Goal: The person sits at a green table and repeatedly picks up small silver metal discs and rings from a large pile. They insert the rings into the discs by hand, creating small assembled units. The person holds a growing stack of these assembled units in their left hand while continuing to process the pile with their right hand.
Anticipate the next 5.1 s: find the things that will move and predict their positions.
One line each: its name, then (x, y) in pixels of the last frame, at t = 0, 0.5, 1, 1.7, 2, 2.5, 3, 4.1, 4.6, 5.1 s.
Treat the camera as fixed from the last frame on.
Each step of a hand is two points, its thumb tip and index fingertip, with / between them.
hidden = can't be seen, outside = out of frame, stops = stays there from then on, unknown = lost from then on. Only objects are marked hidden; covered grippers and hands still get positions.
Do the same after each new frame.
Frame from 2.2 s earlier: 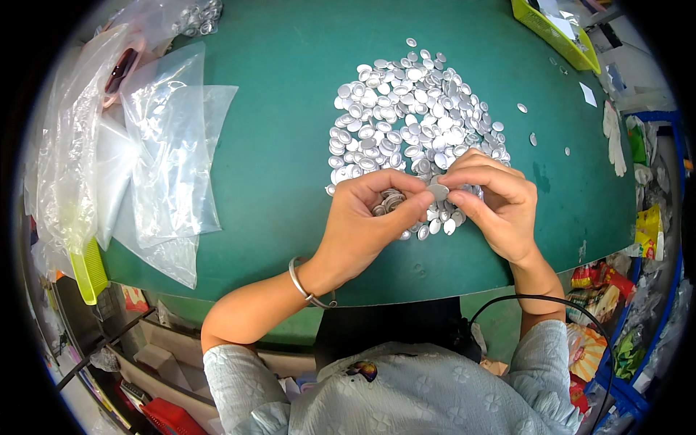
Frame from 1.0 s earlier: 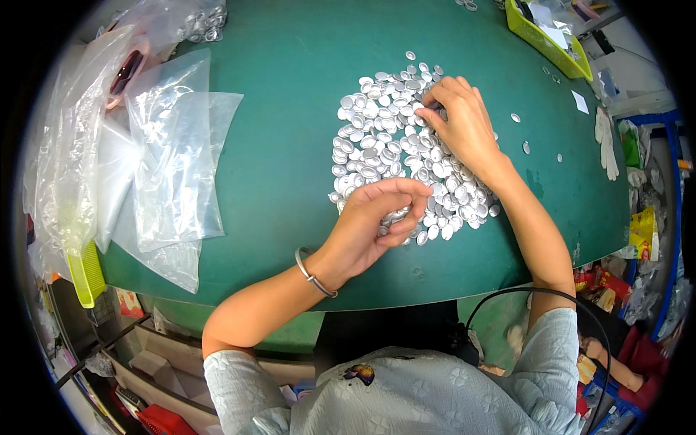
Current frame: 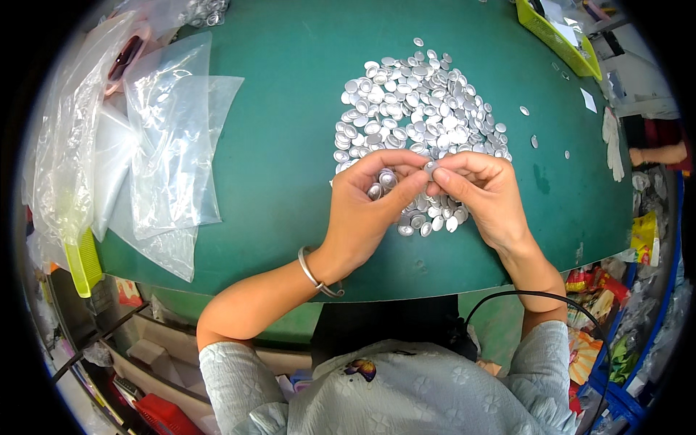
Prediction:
handful of silver metal discs: (382, 184) (385, 192) (398, 198) (397, 196) (398, 201) (386, 185) (392, 195) (399, 203) (391, 187) (392, 193)
silver oval disc: (431, 167) (437, 181) (433, 182) (415, 179) hidden hidden hidden hidden hidden hidden
silver oval disc: hidden hidden hidden hidden (451, 122) (435, 174) (434, 183) hidden hidden hidden
silver oval disc: hidden hidden hidden hidden hidden hidden hidden (455, 118) (445, 168) (436, 187)
left hand: (420, 179)/(421, 162) (427, 186)/(430, 172) (432, 191)/(438, 181) (408, 167)/(430, 175) (413, 170)/(433, 173) (419, 176)/(424, 167) (427, 189)/(429, 184) (410, 171)/(432, 184) (421, 179)/(430, 177) (423, 185)/(429, 183)
right hand: (440, 175)/(428, 170) (438, 193)/(435, 181) (437, 199)/(446, 186) (431, 87)/(430, 74) (456, 120)/(452, 120) (442, 182)/(439, 166) (444, 190)/(439, 175) (460, 121)/(462, 114) (454, 168)/(442, 161) (444, 187)/(439, 192)

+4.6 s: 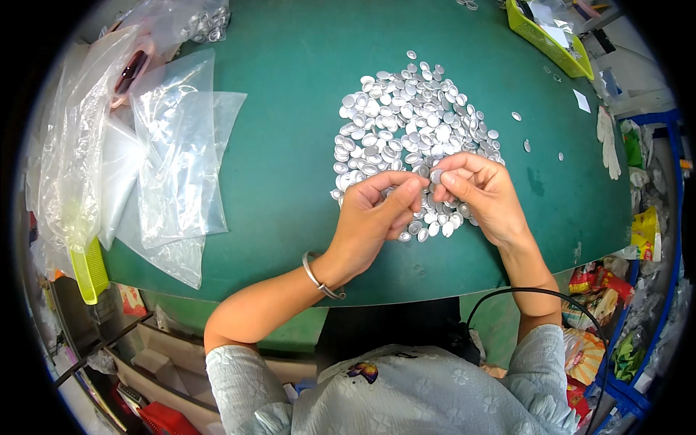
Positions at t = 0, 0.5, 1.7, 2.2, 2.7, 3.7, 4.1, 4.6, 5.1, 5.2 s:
handful of silver metal discs: (387, 196) (388, 201) (391, 212) (382, 198) (384, 200) (387, 202) (388, 204) (386, 203) (386, 209) (387, 210)
silver oval disc: (437, 176) (430, 194) hidden hidden hidden hidden hidden hidden hidden hidden
silver oval disc: hidden hidden (443, 133) (427, 180) (425, 189) hidden hidden hidden hidden hidden
silver oval disc: hidden hidden hidden hidden hidden (448, 163) (430, 191) (428, 192) (397, 198) hidden
left hand: (415, 187)/(424, 185) (417, 193)/(423, 191) (395, 176)/(402, 200) (414, 189)/(417, 182) (419, 194)/(419, 189) (417, 192)/(427, 187) (427, 200)/(425, 191) (419, 197)/(421, 193) (389, 178)/(410, 196) (389, 178)/(409, 198)
right hand: (446, 175)/(434, 169) (437, 194)/(433, 199) (450, 142)/(450, 128) (438, 180)/(431, 175) (431, 201)/(432, 191) (450, 168)/(446, 153) (442, 193)/(435, 187) (437, 195)/(436, 192) (449, 165)/(450, 152) (448, 157)/(452, 144)

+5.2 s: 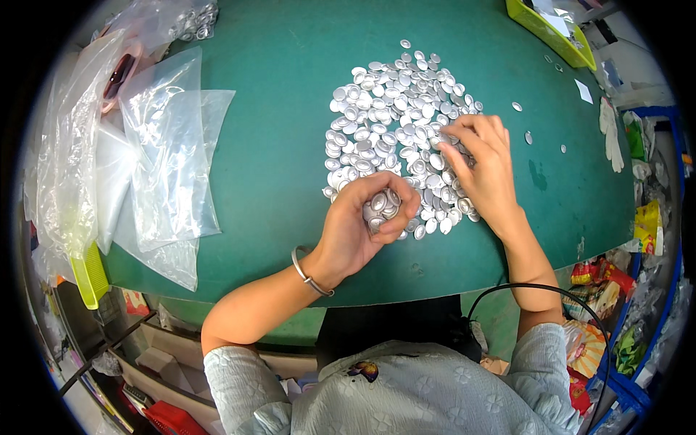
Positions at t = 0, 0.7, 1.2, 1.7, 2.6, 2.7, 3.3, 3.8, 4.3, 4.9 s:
handful of silver metal discs: (381, 208) (377, 197) (373, 198) (383, 201) hidden hidden hidden hidden (384, 175) (396, 185)
silver oval disc: hidden hidden hidden hidden hidden hidden hidden (430, 144) (433, 168) (431, 168)
left hand: (382, 174)/(404, 195) (411, 189)/(415, 183) (409, 189)/(412, 184) (383, 165)/(399, 176) (50, 303)/(48, 299) (51, 297)/(47, 293) (335, 66)/(361, 78) (416, 138)/(420, 137) (421, 171)/(424, 165) (423, 169)/(428, 188)
right hand: (446, 150)/(449, 136) (434, 185)/(434, 176) (428, 194)/(436, 186) (449, 158)/(451, 145) (441, 135)/(444, 133) (447, 127)/(451, 126) (448, 112)/(445, 114) (439, 148)/(432, 130) (437, 178)/(430, 154) (437, 169)/(433, 164)

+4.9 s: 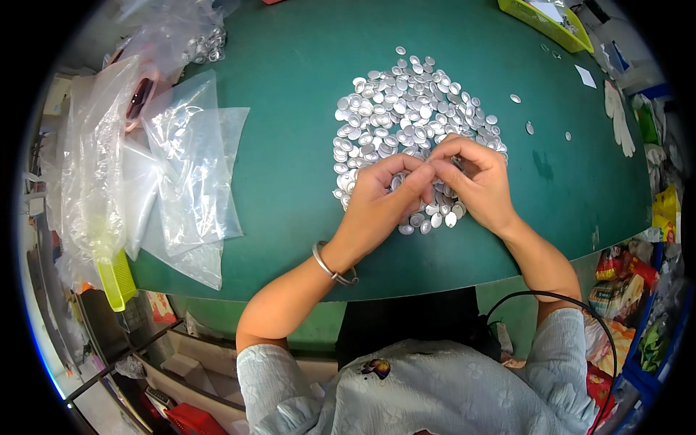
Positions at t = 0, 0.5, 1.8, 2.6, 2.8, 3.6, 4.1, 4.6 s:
handful of silver metal discs: (396, 183) (370, 175) (382, 181) (388, 177) (387, 177) (394, 196) (393, 179) (390, 174)
silver oval disc: (427, 164) (381, 144) hidden hidden hidden hidden hidden hidden
silver oval disc: hidden hidden (455, 166) (431, 163) (430, 164) hidden hidden hidden
silver oval disc: hidden hidden hidden hidden hidden (460, 148) (434, 166) (424, 165)
left hand: (419, 165)/(427, 183) (372, 142)/(395, 145) (379, 151)/(400, 163) (419, 167)/(424, 165) (415, 165)/(423, 164) (401, 156)/(421, 164) (430, 175)/(427, 174) (416, 166)/(421, 164)
right hand: (434, 165)/(430, 161) (441, 181)/(443, 170) (463, 170)/(464, 158) (443, 166)/(438, 163) (439, 174)/(434, 169) (467, 154)/(468, 144) (441, 164)/(437, 156) (446, 160)/(442, 153)

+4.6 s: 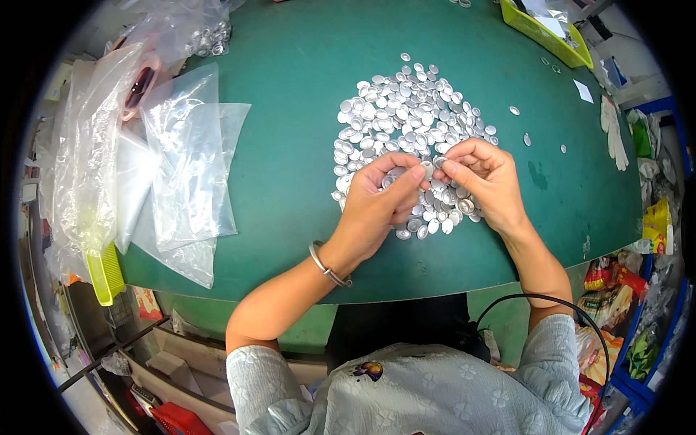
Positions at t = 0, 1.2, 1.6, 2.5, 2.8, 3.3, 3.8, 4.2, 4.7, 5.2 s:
handful of silver metal discs: (391, 178) (388, 190) (388, 182) (393, 197) (390, 194) (393, 188) (391, 194) (384, 189) (391, 197) (391, 188)
silver oval disc: (425, 171) (400, 175) hidden hidden hidden hidden hidden hidden hidden hidden
silver oval disc: hidden hidden hidden (442, 149) (441, 148) (423, 169) (413, 163) hidden hidden hidden
silver oval disc: hidden hidden hidden hidden hidden hidden hidden (449, 128) (448, 140) (435, 177)
left hand: (418, 172)/(422, 170) (387, 166)/(398, 167) (415, 167)/(426, 167) (397, 168)/(411, 181) (395, 156)/(409, 172) (416, 170)/(420, 173) (401, 164)/(421, 161) (388, 155)/(410, 155) (399, 159)/(416, 175) (426, 182)/(428, 177)
right hand: (447, 167)/(444, 161) (477, 149)/(481, 139) (457, 158)/(457, 149) (451, 155)/(453, 147) (448, 154)/(445, 148) (443, 160)/(438, 151) (432, 174)/(435, 150) (455, 142)/(457, 130) (453, 142)/(450, 138) (444, 177)/(433, 165)

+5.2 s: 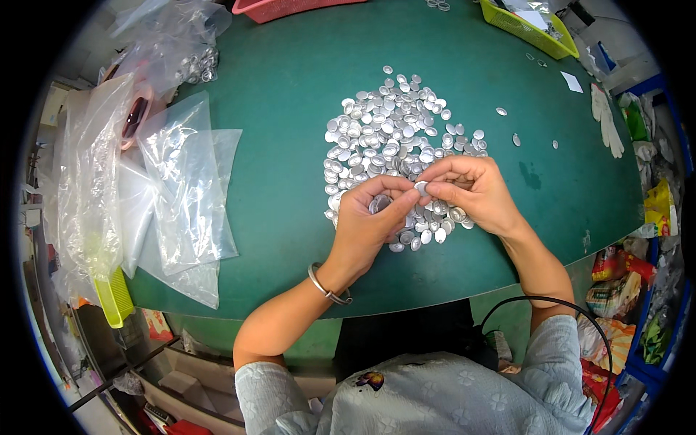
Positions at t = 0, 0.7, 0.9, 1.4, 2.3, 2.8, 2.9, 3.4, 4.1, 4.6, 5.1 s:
silver oval disc: (422, 189) (396, 182) hidden hidden hidden hidden hidden hidden hidden hidden hidden
silver oval disc: hidden hidden hidden (424, 173) (424, 188) (420, 191) (420, 190) hidden hidden hidden hidden
silver oval disc: hidden hidden hidden hidden hidden hidden hidden hidden (460, 128) (426, 178) (421, 190)
left hand: (413, 194)/(416, 189) (388, 181)/(393, 191) (372, 174)/(375, 196) (406, 185)/(412, 183) (418, 199)/(419, 197) (421, 205)/(421, 201) (422, 207)/(423, 202) (418, 205)/(422, 201) stops
right hand: (430, 188)/(420, 177) (438, 177)/(435, 170) (443, 154)/(442, 140) (432, 175)/(425, 164) (433, 178)/(418, 175) (426, 188)/(418, 185) (426, 189)/(422, 188) (459, 136)/(454, 140) (465, 136)/(468, 125) (428, 170)/(427, 162) (441, 156)/(432, 159)

